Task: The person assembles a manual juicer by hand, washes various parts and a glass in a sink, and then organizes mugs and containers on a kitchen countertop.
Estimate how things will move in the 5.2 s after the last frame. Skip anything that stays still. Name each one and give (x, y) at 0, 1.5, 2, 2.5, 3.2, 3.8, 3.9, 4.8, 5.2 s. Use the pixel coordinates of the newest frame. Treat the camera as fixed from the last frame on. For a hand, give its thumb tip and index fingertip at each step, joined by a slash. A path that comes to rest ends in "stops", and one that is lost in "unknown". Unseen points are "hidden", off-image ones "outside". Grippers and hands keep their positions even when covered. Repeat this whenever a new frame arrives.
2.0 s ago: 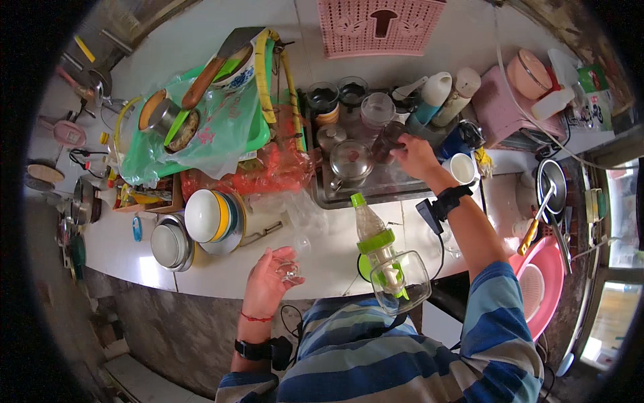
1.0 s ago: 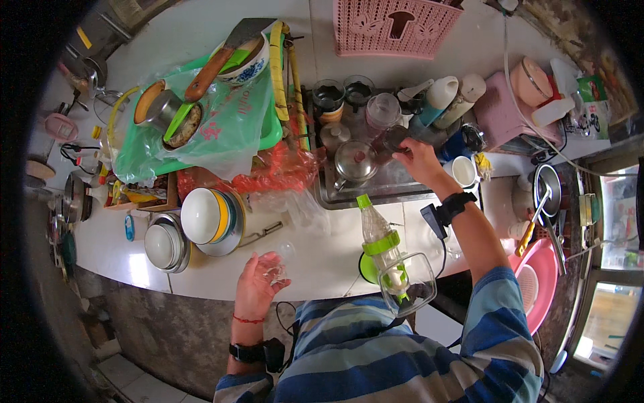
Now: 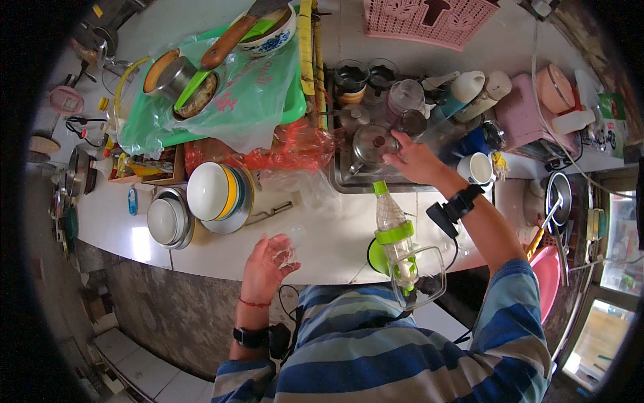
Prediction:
small clear glass: (285, 256) (276, 254) (314, 244) (343, 223) (401, 148) hidden hidden hidden hidden
translucent plastic cup: (296, 236) (296, 236) (296, 236) (296, 236) (296, 236) (296, 236) (296, 236) (296, 236) (400, 321)
left hand: (262, 237)/(282, 239) (257, 234)/(277, 235) (286, 212)/(321, 213) (315, 199)/(347, 199) (290, 199)/(323, 198) (254, 231)/(283, 227) (251, 232)/(280, 228) (309, 229)/(324, 236) (366, 331)/(371, 324)
right hand: (389, 157)/(397, 136) (394, 155)/(397, 140) (385, 195)/(374, 162) (362, 246)/(344, 226) (402, 155)/(397, 142) (397, 73)/(398, 75) (396, 75)/(397, 76) (496, 309)/(513, 267) (390, 347)/(408, 314)

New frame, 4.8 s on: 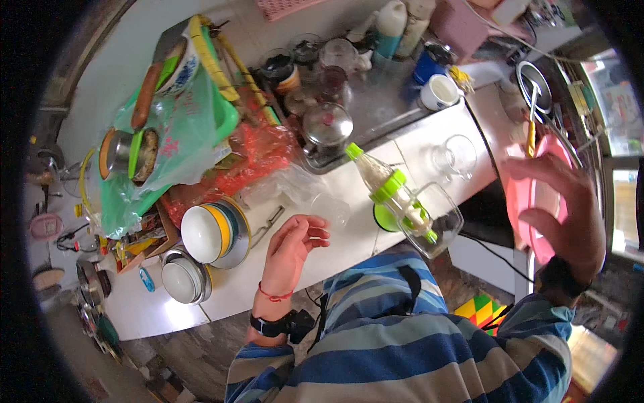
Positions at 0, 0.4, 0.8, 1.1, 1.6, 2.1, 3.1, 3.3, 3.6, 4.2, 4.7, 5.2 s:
translucent plastic cup: (335, 214) (411, 262) (370, 177) (272, 85) (272, 69) hidden hidden hidden hidden hidden hidden hidden
green and clear manual juicer: (402, 204) (402, 204) (402, 204) (402, 204) (402, 204) (402, 204) (381, 196) (375, 202) (353, 219) (347, 222) (345, 218) (353, 221)
white plastic colander: (542, 198) (542, 198) (542, 198) (542, 198) (542, 198) (542, 198) (542, 198) (542, 198) (542, 198) (542, 198) (531, 196) (525, 184)
left hand: (300, 223)/(317, 223) (396, 295)/(397, 286) (371, 212)/(368, 196) (305, 90)/(292, 76) (279, 71)/(258, 64) (313, 88)/(303, 74) (371, 187)/(377, 184) (357, 189)/(364, 188) (329, 207)/(340, 200) (321, 211)/(331, 205) (294, 221)/(305, 213) (309, 272)/(311, 262)
right hand: (514, 217)/(511, 166) (430, 300)/(428, 261) (494, 294)/(508, 266) (516, 288)/(532, 268) (499, 303)/(510, 285) (502, 279)/(509, 259) (403, 239)/(406, 240) (398, 239)/(402, 242) (380, 246)/(383, 247) (415, 246)/(417, 234) (539, 214)/(539, 212) (538, 205)/(536, 206)

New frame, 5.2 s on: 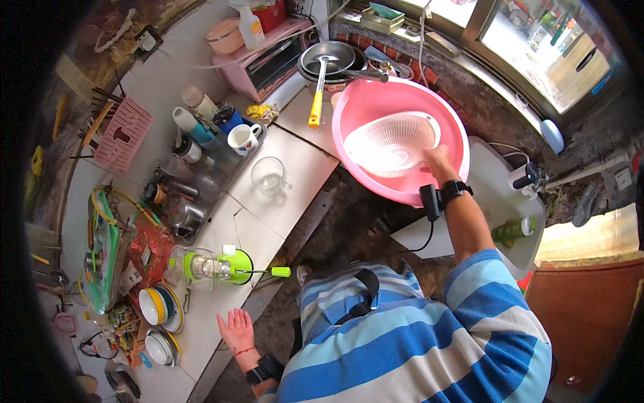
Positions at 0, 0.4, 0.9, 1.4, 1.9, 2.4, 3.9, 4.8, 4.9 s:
green and clear manual juicer: (209, 267) (209, 267) (209, 267) (209, 267) (211, 265) (205, 272) (209, 281) (208, 277) (210, 271)
white plastic colander: (392, 143) (522, 115) (506, 216) (551, 197) (366, 227) (315, 222) (227, 275) (224, 278) (224, 272)
left hand: (213, 314)/(229, 310) (213, 307)/(227, 304) (220, 294)/(231, 293) (237, 292)/(232, 294) (260, 271)/(231, 257) (250, 278)/(229, 262) (239, 268)/(224, 269) (246, 313)/(222, 305) (246, 311)/(221, 303)
right hand: (423, 150)/(425, 152) (560, 157)/(569, 156) (539, 237)/(545, 229) (578, 231)/(586, 234) (423, 218)/(424, 201) (349, 212)/(338, 191) (256, 263)/(265, 263) (256, 253)/(266, 245) (259, 251)/(265, 243)

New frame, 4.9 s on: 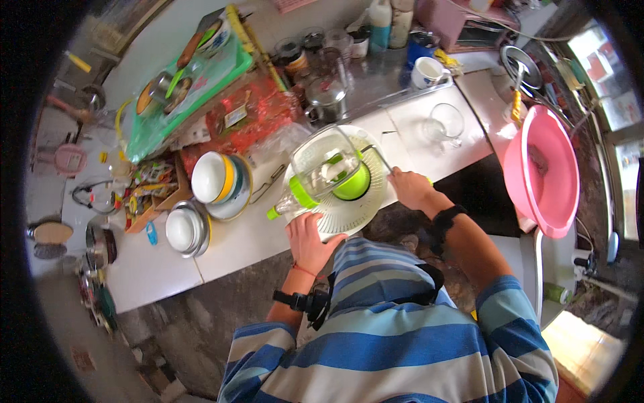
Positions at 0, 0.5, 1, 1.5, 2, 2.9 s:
green dish soap bottle: (556, 293) (556, 293) (556, 293) (552, 288) (561, 285) (361, 216)
left hand: (340, 237)/(318, 215) (316, 227)/(291, 204) (295, 214)/(275, 204) (321, 228)/(298, 219) (342, 256)/(317, 247) (303, 241)/(304, 238)
right hand: (389, 182)/(394, 177) (379, 179)/(386, 160) (538, 251)/(542, 248) (555, 292)/(568, 295) (564, 291)/(574, 290) (387, 224)/(397, 196)

